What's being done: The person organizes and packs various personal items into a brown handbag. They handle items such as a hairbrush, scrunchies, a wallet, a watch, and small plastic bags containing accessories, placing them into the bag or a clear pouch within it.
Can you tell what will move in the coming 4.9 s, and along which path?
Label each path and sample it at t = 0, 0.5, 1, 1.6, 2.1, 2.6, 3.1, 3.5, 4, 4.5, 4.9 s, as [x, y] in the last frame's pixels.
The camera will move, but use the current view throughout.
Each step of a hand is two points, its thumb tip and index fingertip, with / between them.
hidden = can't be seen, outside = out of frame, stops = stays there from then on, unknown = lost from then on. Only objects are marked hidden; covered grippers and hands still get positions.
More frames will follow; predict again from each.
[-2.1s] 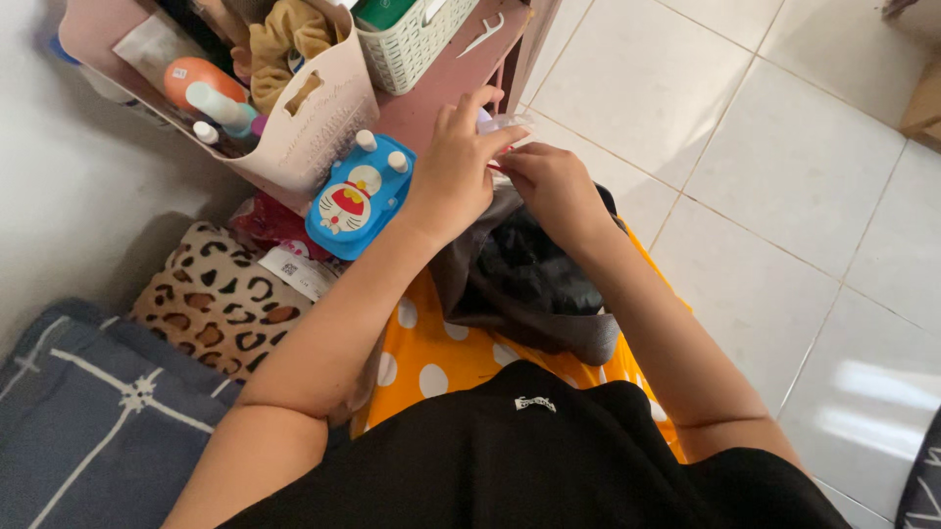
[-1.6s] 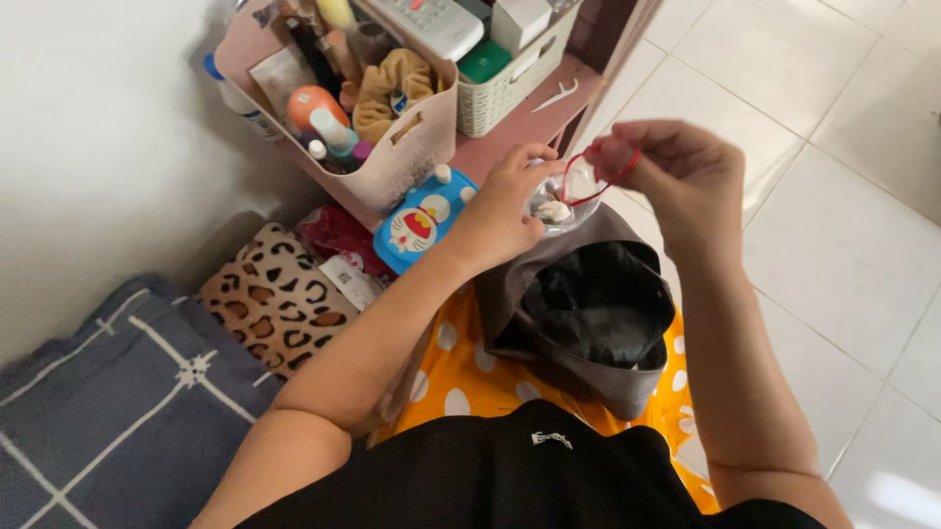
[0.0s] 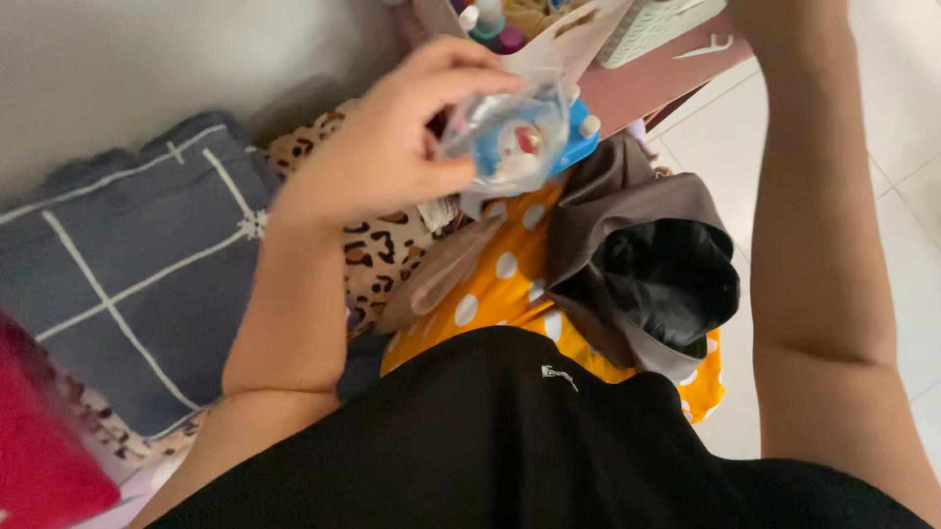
clear plastic zip bag: [507, 135] [281, 151] [286, 147] [489, 204] [574, 270] [585, 282] [612, 236] [612, 232] [621, 226] [697, 212] [680, 261]
flat white packet with printed label: [438, 213] [408, 178] [405, 190] [578, 224] [619, 208] [657, 192] [747, 236] [671, 265] [617, 241] [685, 235] [674, 258]
left hand: [472, 165]/[517, 94] [282, 174]/[267, 114] [291, 181]/[279, 110] [489, 253]/[531, 174] [580, 240]/[586, 207] [615, 218]/[614, 209] [612, 233]/[610, 179] [610, 214]/[589, 199] [622, 209]/[609, 203] [693, 194]/[683, 191] [735, 217]/[733, 202]

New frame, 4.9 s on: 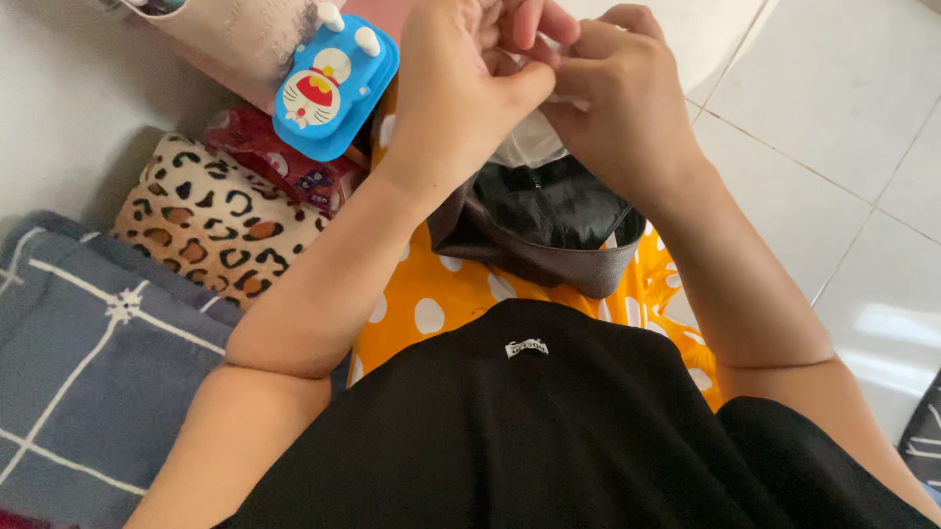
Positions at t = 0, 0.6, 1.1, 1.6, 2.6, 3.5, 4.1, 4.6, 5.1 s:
clear plastic zip bag: [526, 135] [519, 137] [446, 100] [449, 152] [478, 139] [462, 92] [478, 82] [500, 75] [499, 92]
flat white packet with printed label: [529, 135] [534, 112] [447, 105] [449, 156] [477, 147] [431, 72] [440, 75] [447, 76] [453, 91]
black face mask: hidden hidden hidden [549, 116] [528, 105] [486, 112] [484, 81] [487, 58] [486, 81]
left hand: [546, 60]/[524, 44] [540, 52]/[524, 41] [420, 108]/[448, 94] [437, 98]/[446, 80] [461, 94]/[484, 99] [478, 137]/[528, 83] [452, 86]/[486, 43] [501, 157]/[525, 63] [486, 230]/[516, 89]
right hand: [542, 98]/[527, 69] [528, 107]/[509, 77] [558, 156]/[556, 159] [575, 123]/[576, 135] [548, 132]/[565, 132] [498, 135]/[492, 135] [492, 133]/[480, 110] [539, 209]/[529, 175] [558, 266]/[553, 195]

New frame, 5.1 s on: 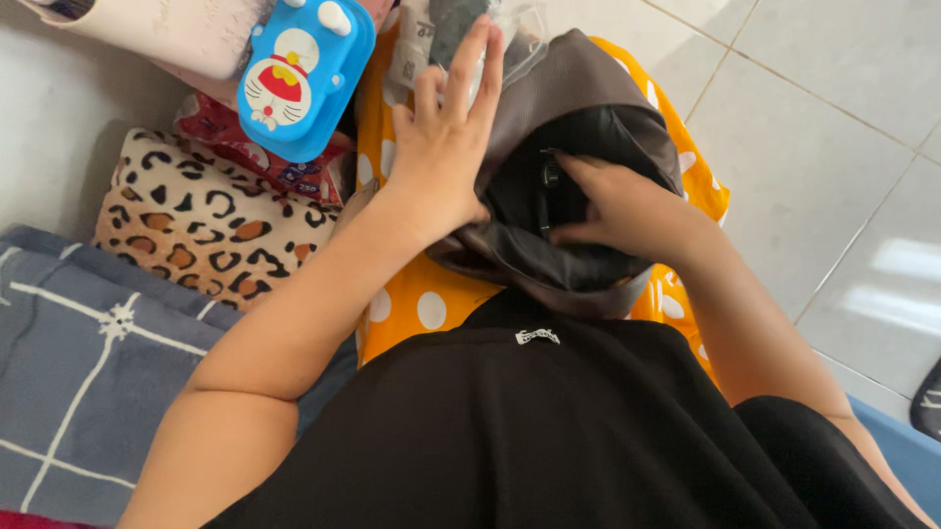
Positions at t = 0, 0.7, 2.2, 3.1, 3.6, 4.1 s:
clear plastic zip bag: [473, 38] [483, 11] outside outside outside outside
flat white packet with printed label: [418, 44] [435, 19] outside outside outside outside
brown leather handbag: [559, 176] [560, 169] [547, 120] stops
black face mask: [456, 26] outside outside outside outside hidden
left hand: [479, 201]/[491, 34] [487, 156]/outside outside outside outside outside
right hand: [563, 233]/[552, 151] [546, 230]/[527, 182] outside outside outside outside

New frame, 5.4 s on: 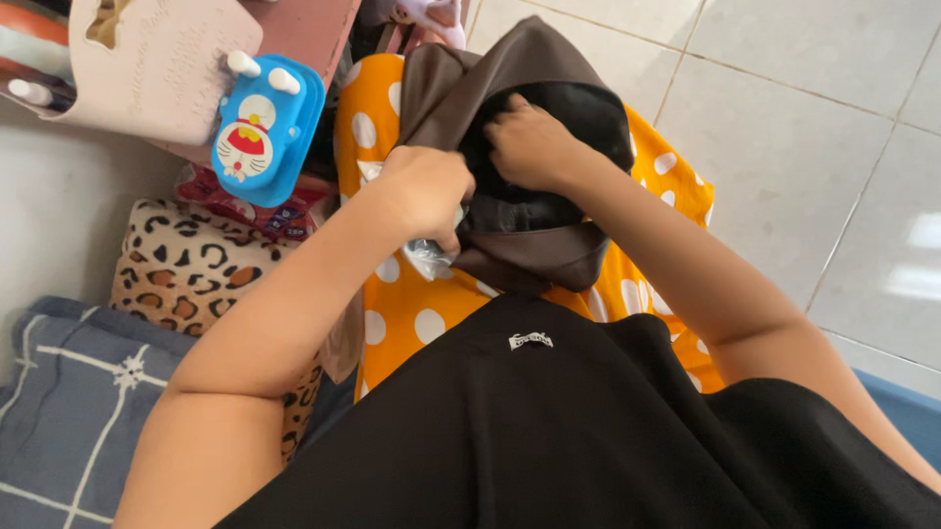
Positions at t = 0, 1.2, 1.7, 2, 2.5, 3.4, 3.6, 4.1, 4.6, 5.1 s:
clear plastic zip bag: [426, 253] [409, 209] [413, 213] [409, 219] [401, 206] [417, 241] [412, 225] [403, 237] [359, 203] [436, 276]
flat white packet with printed label: hidden [408, 224] [413, 227] [410, 231] [405, 217] [419, 254] [415, 239] [414, 244] [369, 213] [364, 212]
brown leather handbag: [518, 159] [512, 155] [503, 162] [503, 162] [543, 160] [531, 145] [541, 149] [579, 202] [527, 200] [496, 160]
black face mask: hidden [402, 225] [409, 215] [404, 221] [396, 208] [406, 239] [401, 232] [393, 237] [350, 204] hidden
flat black clip with cutouts: hidden [490, 130] [477, 145] [470, 150] [431, 113] [486, 160] [464, 133] [462, 127] [399, 61] hidden
left hand: [445, 257]/[465, 199] [437, 221]/[426, 98] [456, 155]/[446, 140] [444, 172]/[435, 156] [414, 141]/[412, 139] [451, 178]/[448, 163] [440, 160]/[443, 147] [427, 158]/[434, 146] [372, 106]/[375, 83] [487, 207]/[482, 189]
right hand: [497, 159]/[492, 137] [517, 138]/[495, 121] [507, 144]/[509, 135] [495, 145]/[493, 122] [510, 167]/[488, 110] [510, 118]/[498, 118] [520, 175]/[515, 172] [553, 241]/[549, 244] [533, 228]/[520, 221] [486, 144]/[474, 127]

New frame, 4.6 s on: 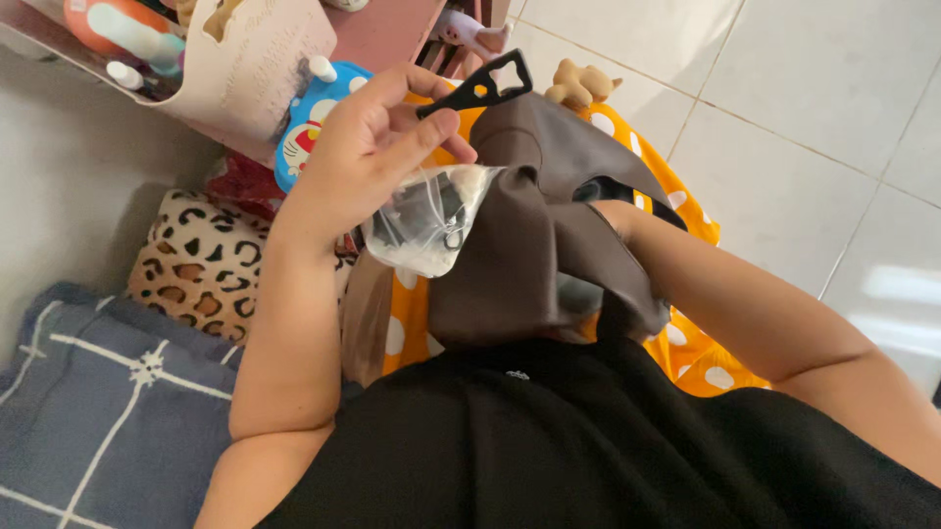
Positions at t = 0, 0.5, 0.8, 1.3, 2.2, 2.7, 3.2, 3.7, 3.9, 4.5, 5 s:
clear plastic zip bag: [423, 217] [473, 296] [446, 270] [405, 236] [409, 253] [356, 264] [356, 260] [370, 232] [369, 239] [375, 230] [379, 222]
flat white packet with printed label: [432, 228] [408, 226] [445, 278] [399, 247] [426, 268] [375, 275] [371, 272] [389, 238] [388, 245] [395, 235] [396, 227]
brown leather handbag: [547, 228] [527, 187] [519, 184] [530, 184] [497, 217] stops
black face mask: [415, 217] hidden hidden hidden [423, 262] [365, 269] [365, 260] [386, 238] [380, 243] [392, 236] [394, 224]
flat black clip with cutouts: [485, 87] hidden hidden hidden [446, 97] [361, 97] [355, 99] [346, 88] [349, 94] [345, 88] [353, 87]
silver wristwatch: hidden hidden hidden hidden [533, 168] [509, 121] [375, 10] [379, 21] [377, 8] [380, 13] [366, 10]
left hand: [454, 126]/[456, 104] [533, 232]/[527, 214] [493, 198]/[481, 188] [444, 161]/[435, 152] [411, 122]/[437, 126] [326, 137]/[360, 139] [318, 139]/[352, 132] [323, 126]/[356, 125] [322, 131]/[354, 131] [323, 123]/[337, 116] [323, 116]/[338, 117]
right hand: [553, 255]/[539, 247] [512, 170]/[500, 152] [558, 171]/[543, 144] [587, 194]/[575, 183] [536, 197]/[509, 150] [511, 136]/[499, 141] [391, 21]/[368, 13] [394, 22]/[374, 24] [387, 6]/[386, 18] [389, 8]/outside outside

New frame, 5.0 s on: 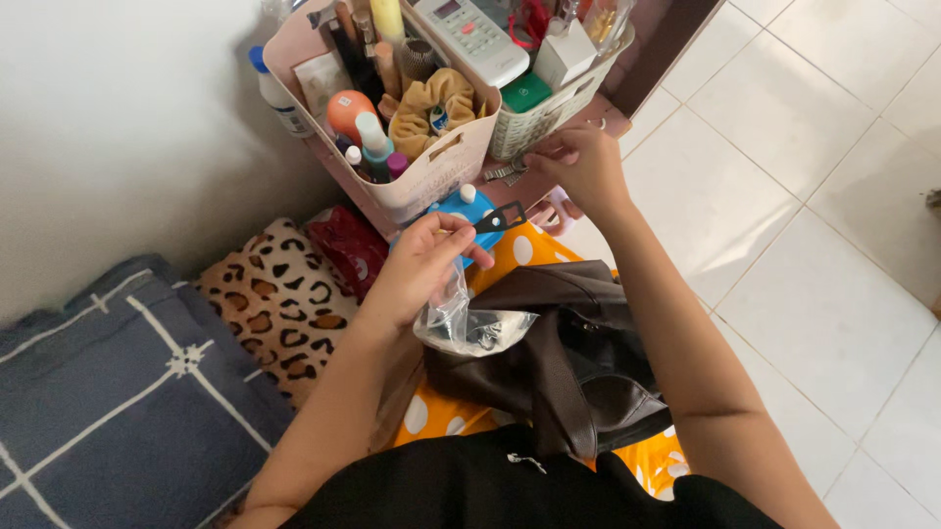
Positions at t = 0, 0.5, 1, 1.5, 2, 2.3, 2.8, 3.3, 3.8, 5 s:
clear plastic zip bag: [466, 322] [476, 321] [466, 325] [477, 308] [510, 285] [557, 257] [536, 267] [545, 271] [560, 301] [264, 304]
flat white packet with printed label: [478, 332] [487, 333] [474, 337] [486, 319] [506, 298] [543, 263] [528, 274] [531, 283] [543, 295] [250, 311]
black face mask: [478, 329] [487, 330] [473, 329] [484, 316] [524, 305] [550, 298] [597, 284] [597, 289] [561, 290] [251, 292]
flat black clip with cutouts: [497, 220] [530, 140] [514, 89] hidden hidden hidden hidden hidden hidden hidden
left hand: [467, 231]/[471, 232] [476, 219]/[477, 214] [470, 228]/[467, 216] [472, 209]/[471, 202] [478, 198]/[482, 192] [536, 304]/[524, 252] [512, 304]/[504, 226] [510, 306]/[511, 240] [521, 322]/[535, 323] [214, 327]/[193, 263]
right hand: [534, 160]/[541, 148] [559, 133]/[564, 121] [507, 98]/[517, 78] [512, 105]/[508, 84] [525, 311]/[541, 252] [583, 261]/[606, 240] [584, 314]/[578, 290] [588, 319]/[601, 317] [630, 282]/[612, 267] [417, 326]/[403, 311]

